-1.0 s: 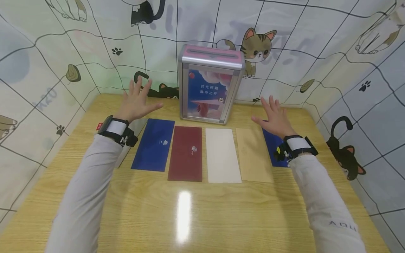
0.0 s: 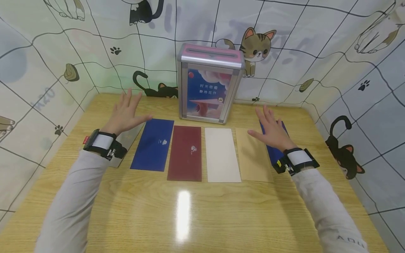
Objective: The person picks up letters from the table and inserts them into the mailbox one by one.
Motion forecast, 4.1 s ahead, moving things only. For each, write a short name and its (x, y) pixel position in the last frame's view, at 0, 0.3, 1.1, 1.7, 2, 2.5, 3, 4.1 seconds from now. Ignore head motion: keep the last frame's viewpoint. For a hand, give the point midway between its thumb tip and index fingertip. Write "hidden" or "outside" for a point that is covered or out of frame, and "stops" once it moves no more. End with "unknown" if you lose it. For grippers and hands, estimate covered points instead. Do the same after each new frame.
gray envelope: (126, 140) (126, 140) (126, 140) (126, 140) (126, 140) (126, 140) (124, 138) (121, 127)
left hand: (148, 104) (144, 108) (133, 128) (131, 136) (131, 136) (131, 137) (132, 141) (120, 135)
right hand: (256, 120) (255, 123) (252, 132) (249, 135) (248, 135) unknown

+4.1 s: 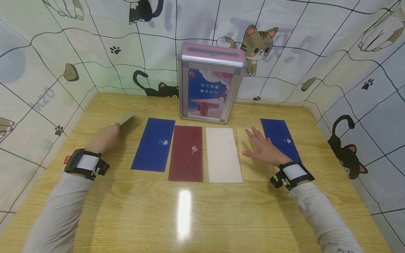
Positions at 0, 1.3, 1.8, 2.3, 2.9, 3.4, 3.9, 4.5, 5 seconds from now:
gray envelope: (121, 128) (142, 125) (154, 124) (169, 123) (184, 125) (194, 128) (202, 131) (209, 136) (213, 138)
left hand: (120, 136) (137, 125) (147, 125) (161, 125) (181, 126) (187, 128) (194, 130) (200, 136) (204, 138)

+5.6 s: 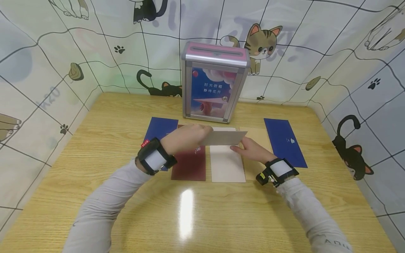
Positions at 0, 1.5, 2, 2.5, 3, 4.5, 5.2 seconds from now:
gray envelope: (218, 138) (212, 132) (212, 124) (216, 121) (218, 124) (220, 100) (224, 75)
left hand: (208, 139) (204, 128) (199, 125) (202, 127) (205, 132) (203, 111) (204, 88)
right hand: (232, 140) (242, 135) (246, 122) (246, 108) (242, 106) (246, 79) (252, 49)

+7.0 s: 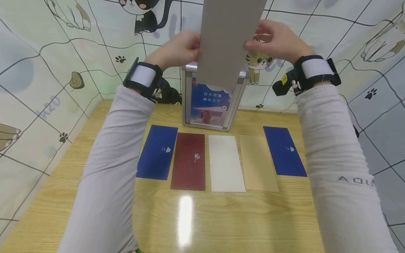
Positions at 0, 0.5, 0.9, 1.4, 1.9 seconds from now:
gray envelope: (228, 34) (223, 21) (223, 14) stops
left hand: (208, 49) (204, 34) (206, 25) stops
right hand: (250, 36) (240, 67) (236, 68) (237, 72) (239, 72)

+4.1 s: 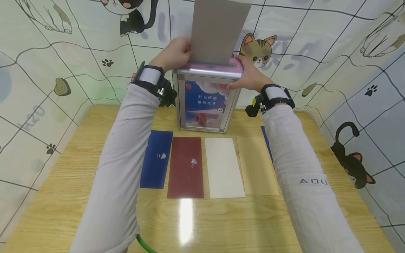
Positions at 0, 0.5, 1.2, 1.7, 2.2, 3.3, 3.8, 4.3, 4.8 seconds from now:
gray envelope: (215, 44) (216, 54) hidden hidden hidden hidden hidden hidden hidden
left hand: (197, 50) (199, 47) (184, 58) (175, 82) (161, 111) (164, 166) (172, 171) unknown
right hand: (235, 72) (237, 62) (247, 72) (246, 85) (244, 110) (229, 164) (222, 179) (221, 183) (221, 183)

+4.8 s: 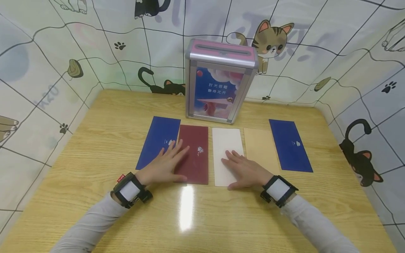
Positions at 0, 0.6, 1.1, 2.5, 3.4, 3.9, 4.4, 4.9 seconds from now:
white envelope: (228, 156) (228, 156) (228, 152) (243, 131) (223, 151) (218, 153) stops
right hand: (228, 173) (228, 173) (226, 170) (275, 127) (258, 143) (251, 145) (248, 145) (247, 145)

